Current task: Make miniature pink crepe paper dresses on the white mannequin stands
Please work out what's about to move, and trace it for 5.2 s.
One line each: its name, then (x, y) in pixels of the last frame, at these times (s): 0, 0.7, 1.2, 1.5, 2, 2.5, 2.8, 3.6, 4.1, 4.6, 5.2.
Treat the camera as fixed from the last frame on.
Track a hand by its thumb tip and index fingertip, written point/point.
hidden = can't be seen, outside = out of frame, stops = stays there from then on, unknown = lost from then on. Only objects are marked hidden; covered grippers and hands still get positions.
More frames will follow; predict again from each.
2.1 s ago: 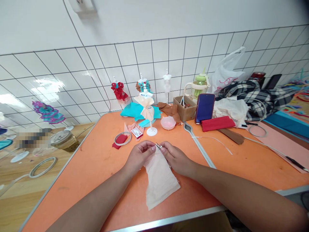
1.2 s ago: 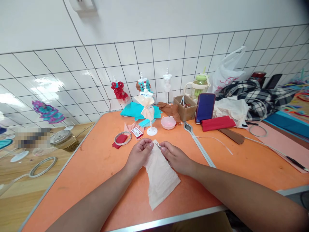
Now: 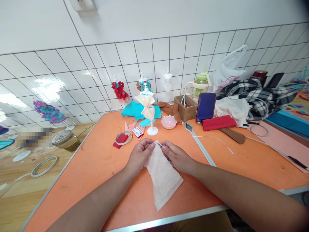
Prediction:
pale pink crepe paper sheet: (164, 177) (164, 178) (140, 177) (137, 179) (134, 179) (135, 183) (135, 181) (137, 175) (138, 178) (143, 161) (145, 142)
black thread snips: (161, 146) (161, 147) (169, 145) (170, 141) (178, 143) stops
small pale pink paper scrap: hidden hidden (165, 156) (165, 156) (154, 159) (152, 155) (155, 152) (188, 103) (184, 103) (185, 100) (185, 100)
left hand: (157, 143)/(154, 145) (159, 145)/(158, 146) (143, 140)/(143, 140) (146, 146)/(148, 145) (145, 146)/(148, 147) (145, 148)/(147, 149) (145, 146)/(147, 148) (140, 144)/(144, 145) (141, 144)/(145, 145) (149, 131)/(150, 134) (151, 166)/(152, 164)
right hand: (162, 146)/(160, 152) (162, 146)/(161, 153) (172, 148)/(168, 146) (170, 149)/(166, 144) (154, 158)/(146, 149) (147, 151)/(147, 151) (153, 150)/(154, 152) (191, 102)/(187, 98) (187, 103)/(183, 100) (155, 156)/(152, 155) (156, 160)/(151, 159)

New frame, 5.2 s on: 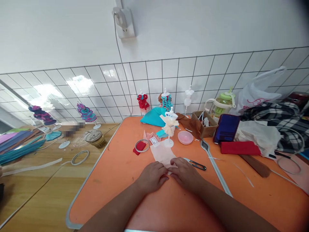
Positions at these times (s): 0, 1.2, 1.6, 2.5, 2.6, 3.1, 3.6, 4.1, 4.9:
pale pink crepe paper sheet: (163, 155) (170, 155) (170, 156) (166, 158) (166, 158) (167, 160) (167, 160) (168, 162) (169, 167)
left hand: (169, 179)/(168, 177) (163, 175)/(165, 178) (162, 175)/(165, 177) (163, 172)/(164, 175) (164, 172)/(164, 176) (161, 174)/(164, 175) (164, 172)/(164, 175) (163, 172)/(164, 175) (163, 172)/(166, 170)
right hand: (173, 174)/(168, 172) (176, 172)/(175, 176) (176, 172)/(177, 177) (177, 172)/(177, 176) (178, 172)/(177, 176) (178, 172)/(177, 176) (178, 171)/(177, 176) stops

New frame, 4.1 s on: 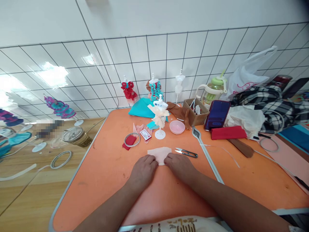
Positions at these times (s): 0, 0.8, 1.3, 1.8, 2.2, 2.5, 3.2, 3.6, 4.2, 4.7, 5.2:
pale pink crepe paper sheet: (160, 155) (161, 159) (162, 163) (161, 166) (163, 161) (159, 155) (171, 154) (168, 152) (162, 146) stops
thin white twist tie: hidden hidden hidden hidden hidden hidden (200, 139) (200, 143) (159, 154) (159, 152) (160, 152)
left hand: (155, 165)/(156, 168) (155, 165)/(158, 162) (154, 165)/(159, 164) (162, 168)/(162, 165) (157, 163)/(160, 166) (151, 158)/(154, 159) (164, 156)/(168, 158) (162, 154)/(165, 156) (158, 151)/(161, 153) (158, 153)/(162, 152) (158, 153)/(163, 155)
right hand: (169, 162)/(169, 166) (169, 163)/(168, 165) (168, 162)/(168, 165) (166, 164)/(165, 165) (170, 158)/(170, 161) (196, 140)/(194, 140) (202, 140)/(204, 142) (202, 136)/(200, 138) (158, 157)/(161, 159) (160, 151)/(160, 154) (161, 151)/(161, 155)

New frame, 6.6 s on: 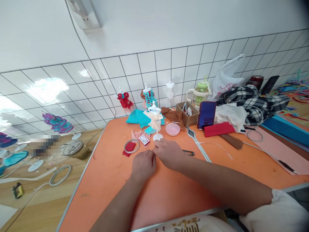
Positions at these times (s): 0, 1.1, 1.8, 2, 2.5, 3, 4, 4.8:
pale pink crepe paper sheet: hidden (175, 170) (154, 145) (158, 146) (159, 155) (161, 156) (163, 157) (159, 161)
thin white twist tie: hidden (168, 164) (155, 152) (156, 151) (159, 153) (161, 154) (163, 158) (161, 158)
left hand: (153, 156)/(154, 160) (164, 170)/(170, 171) (152, 148)/(156, 150) (155, 150)/(159, 152) (158, 152)/(161, 160) (162, 156)/(163, 156) (162, 160)/(163, 159) (161, 160)/(161, 160)
right hand: (164, 154)/(160, 155) (171, 165)/(169, 166) (161, 155)/(156, 153) (157, 153)/(155, 152) (160, 154)/(161, 153) (162, 155)/(161, 146) (164, 157)/(160, 148) (167, 156)/(165, 154)

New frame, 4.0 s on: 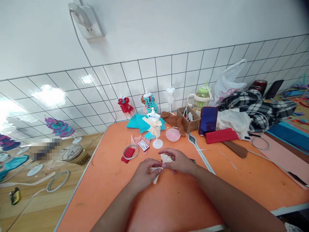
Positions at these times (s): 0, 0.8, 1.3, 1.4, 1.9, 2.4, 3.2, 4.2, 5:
pale pink crepe paper sheet: (162, 165) (158, 169) (159, 167) (159, 168) (148, 169) (149, 174) (157, 165) (154, 160) (158, 161)
black thread snips: (193, 160) (193, 160) (193, 160) (193, 160) (182, 160) (173, 149) (168, 156) (161, 159) (168, 160)
left hand: (161, 169)/(163, 167) (160, 168)/(160, 169) (162, 169)/(165, 167) (162, 168)/(165, 174) (152, 158)/(156, 162) (153, 159)/(155, 160) (159, 165)/(158, 149) (154, 158)/(157, 161) (158, 161)/(159, 167)
right hand: (163, 166)/(160, 155) (167, 165)/(164, 162) (163, 167)/(158, 166) (161, 167)/(157, 167) (189, 161)/(190, 155) (172, 153)/(178, 159) (159, 164)/(161, 163) (162, 162)/(163, 167) (162, 164)/(161, 158)

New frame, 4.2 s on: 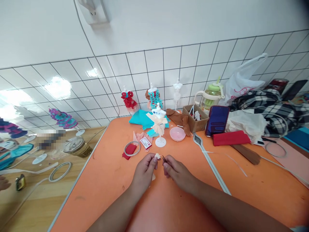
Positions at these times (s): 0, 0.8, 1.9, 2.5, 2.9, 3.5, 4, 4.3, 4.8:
pale pink crepe paper sheet: (156, 159) (160, 161) (155, 172) (161, 164) (159, 175) stops
black thread snips: (165, 160) (172, 162) (163, 164) (165, 165) (164, 164) (165, 166) (164, 165) (164, 165) (167, 167)
left hand: (157, 157)/(159, 161) (161, 161)/(161, 167) (157, 159)/(157, 170) (161, 163)/(159, 172) (161, 163)/(159, 173) (160, 164)/(159, 173) (160, 163)/(159, 171) (160, 163)/(160, 171) (162, 165)/(159, 175)
right hand: (165, 163)/(165, 168) (165, 165)/(163, 158) (163, 170)/(163, 172) (165, 168)/(166, 175) (165, 167)/(167, 175) (165, 168)/(169, 176) (164, 168)/(166, 176) (164, 168)/(164, 176) (168, 169)/(171, 179)

